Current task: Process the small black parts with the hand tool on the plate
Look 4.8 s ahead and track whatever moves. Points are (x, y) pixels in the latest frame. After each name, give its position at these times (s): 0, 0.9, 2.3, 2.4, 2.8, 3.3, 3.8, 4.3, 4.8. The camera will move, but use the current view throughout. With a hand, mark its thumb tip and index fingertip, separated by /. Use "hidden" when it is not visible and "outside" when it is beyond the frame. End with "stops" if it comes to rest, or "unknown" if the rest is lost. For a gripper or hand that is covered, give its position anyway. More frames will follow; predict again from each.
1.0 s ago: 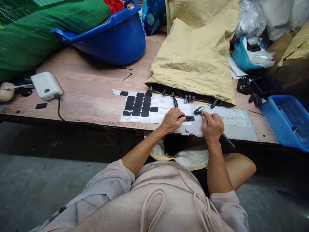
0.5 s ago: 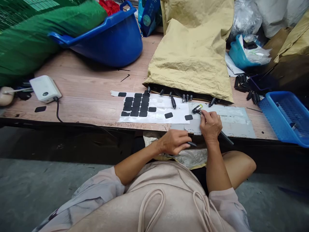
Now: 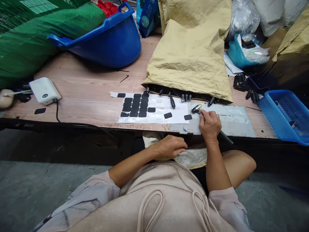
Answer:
black pen-shaped part: (172, 102) (179, 115) (180, 112) (180, 113) (180, 113) (189, 146) hidden hidden hidden
left hand: (184, 149)/(187, 149) (179, 118)/(180, 114) (179, 111)/(180, 114) (179, 110)/(180, 115) (179, 110)/(175, 117) (189, 146)/(187, 144) (183, 152)/(184, 152) (173, 95)/(178, 91) (174, 102)/(174, 101)

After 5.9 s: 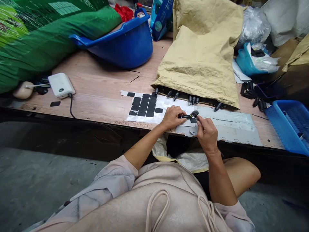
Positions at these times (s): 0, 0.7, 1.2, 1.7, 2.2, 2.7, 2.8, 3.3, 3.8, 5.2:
small hammer with black handle: (208, 133) (215, 130) (216, 130) (216, 130) (217, 129) (216, 130) (217, 129) (217, 129) (215, 130) (218, 129)
black pen-shaped part: (185, 117) (185, 116) (185, 115) (190, 127) hidden hidden hidden hidden hidden hidden
black pen-shaped part: (169, 94) (169, 94) (169, 94) (169, 94) (169, 94) (170, 94) (169, 94) (187, 114) (188, 113) (188, 111)
left hand: (186, 119)/(186, 116) (185, 117)/(186, 116) (183, 112)/(181, 118) (190, 125)/(187, 126) (186, 154)/(185, 153) (170, 95)/(169, 93) (169, 96)/(168, 94) (184, 117)/(184, 115) (185, 117)/(185, 114) (184, 110)/(183, 115)
right hand: (200, 121)/(196, 115) (206, 118)/(204, 113) stops

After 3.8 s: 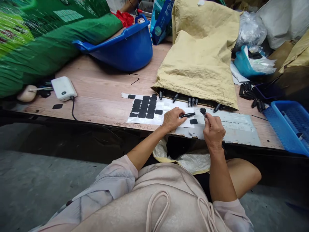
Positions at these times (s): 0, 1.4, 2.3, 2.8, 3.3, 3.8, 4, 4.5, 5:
small hammer with black handle: (214, 131) (217, 130) (217, 130) (217, 130) (217, 130) (217, 130) (217, 130) (215, 131) (208, 130)
black pen-shaped part: (187, 115) (187, 112) (191, 153) hidden hidden hidden hidden hidden hidden
black pen-shaped part: (161, 95) (161, 95) (161, 95) (161, 95) (160, 93) (183, 112) (186, 114) stops
left hand: (185, 118)/(184, 115) (183, 112)/(182, 117) (188, 155)/(188, 151) (188, 152)/(188, 152) (161, 96)/(157, 92) (185, 116)/(182, 111) (186, 117)/(185, 113) (186, 118)/(186, 115) (186, 117)/(186, 116)
right hand: (206, 119)/(205, 113) (206, 119)/(204, 115) (206, 119)/(204, 114) (206, 119)/(204, 114) (206, 119)/(204, 114) (206, 119)/(204, 114) (206, 120)/(204, 114) (206, 119)/(204, 113) (199, 118)/(195, 113)

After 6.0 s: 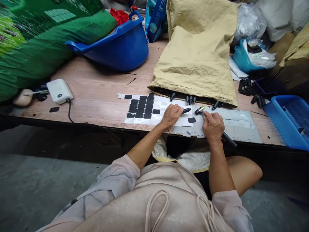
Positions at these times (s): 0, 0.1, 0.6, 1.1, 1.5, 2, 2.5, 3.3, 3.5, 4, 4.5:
small hammer with black handle: (217, 127) (217, 127) (216, 127) (216, 127) (217, 127) (216, 127) (217, 128) (205, 130) (212, 128) (217, 126) (217, 127)
black pen-shaped part: (184, 111) (184, 112) (194, 153) hidden hidden hidden hidden hidden hidden hidden hidden
black pen-shaped part: (173, 97) (173, 97) (173, 97) (173, 97) (172, 96) (181, 112) (186, 115) stops
left hand: (182, 108)/(179, 116) (182, 108)/(179, 116) (193, 152)/(193, 152) (185, 157)/(187, 156) (175, 97)/(172, 96) (180, 114)/(179, 112) (186, 118)/(186, 116) (187, 117)/(186, 115) (186, 117)/(187, 115) (184, 112)/(185, 115) (184, 113)/(185, 116)
right hand: (205, 117)/(203, 112) (205, 117)/(203, 112) (205, 117)/(203, 112) (205, 117)/(203, 112) (205, 117)/(203, 111) (205, 117)/(203, 111) (208, 115)/(205, 110) (195, 120)/(192, 115) (202, 117)/(200, 111) (206, 116)/(205, 112) (205, 116)/(204, 112)

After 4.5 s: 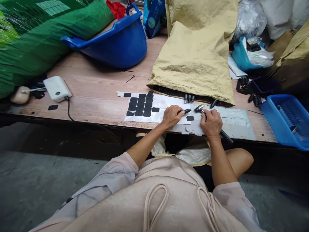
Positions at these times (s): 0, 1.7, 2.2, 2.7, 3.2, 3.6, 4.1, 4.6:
small hammer with black handle: (214, 125) (216, 127) (214, 126) (215, 126) (214, 126) (216, 126) (202, 129) (197, 128)
black pen-shaped part: hidden hidden hidden (171, 97) (181, 110) (184, 113) (181, 114) (181, 114)
left hand: (183, 111)/(183, 114) (185, 148)/(188, 149) (179, 111)/(180, 113) (172, 97)/(170, 95) (178, 113)/(177, 112) (181, 116)/(181, 113) stops
right hand: (204, 114)/(203, 110) (205, 118)/(204, 114) (204, 115)/(203, 112) (204, 114)/(202, 112) (204, 114)/(203, 112) (207, 116)/(207, 115) (195, 120)/(192, 114) (191, 121)/(187, 113)

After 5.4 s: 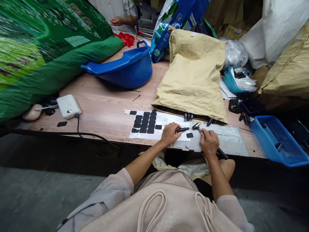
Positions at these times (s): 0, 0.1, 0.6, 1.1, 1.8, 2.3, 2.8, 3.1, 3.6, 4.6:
small hammer with black handle: (211, 142) (211, 142) (211, 141) (211, 141) (211, 141) (204, 141) (200, 143) (203, 141) (211, 138) (210, 138)
black pen-shaped part: (182, 130) (183, 130) (181, 158) hidden hidden hidden hidden hidden hidden hidden
black pen-shaped part: (186, 117) (186, 117) (186, 117) (186, 117) (183, 128) (183, 129) (183, 128) (184, 129) (183, 129) (180, 157)
left hand: (180, 132)/(181, 129) (179, 132)/(181, 129) (181, 163)/(183, 160) (190, 127)/(189, 128) (182, 130)/(182, 128) (183, 131)/(183, 129) (183, 130)/(184, 129) (184, 130)/(184, 128) (183, 131)/(183, 129) (183, 162)/(182, 158)
right hand: (203, 133)/(202, 130) (203, 133)/(202, 130) (202, 133)/(201, 130) (202, 133)/(201, 130) (203, 133)/(202, 130) (199, 133)/(197, 128) (194, 135)/(191, 129) (197, 133)/(194, 128) (203, 132)/(201, 129) (202, 131)/(201, 128)

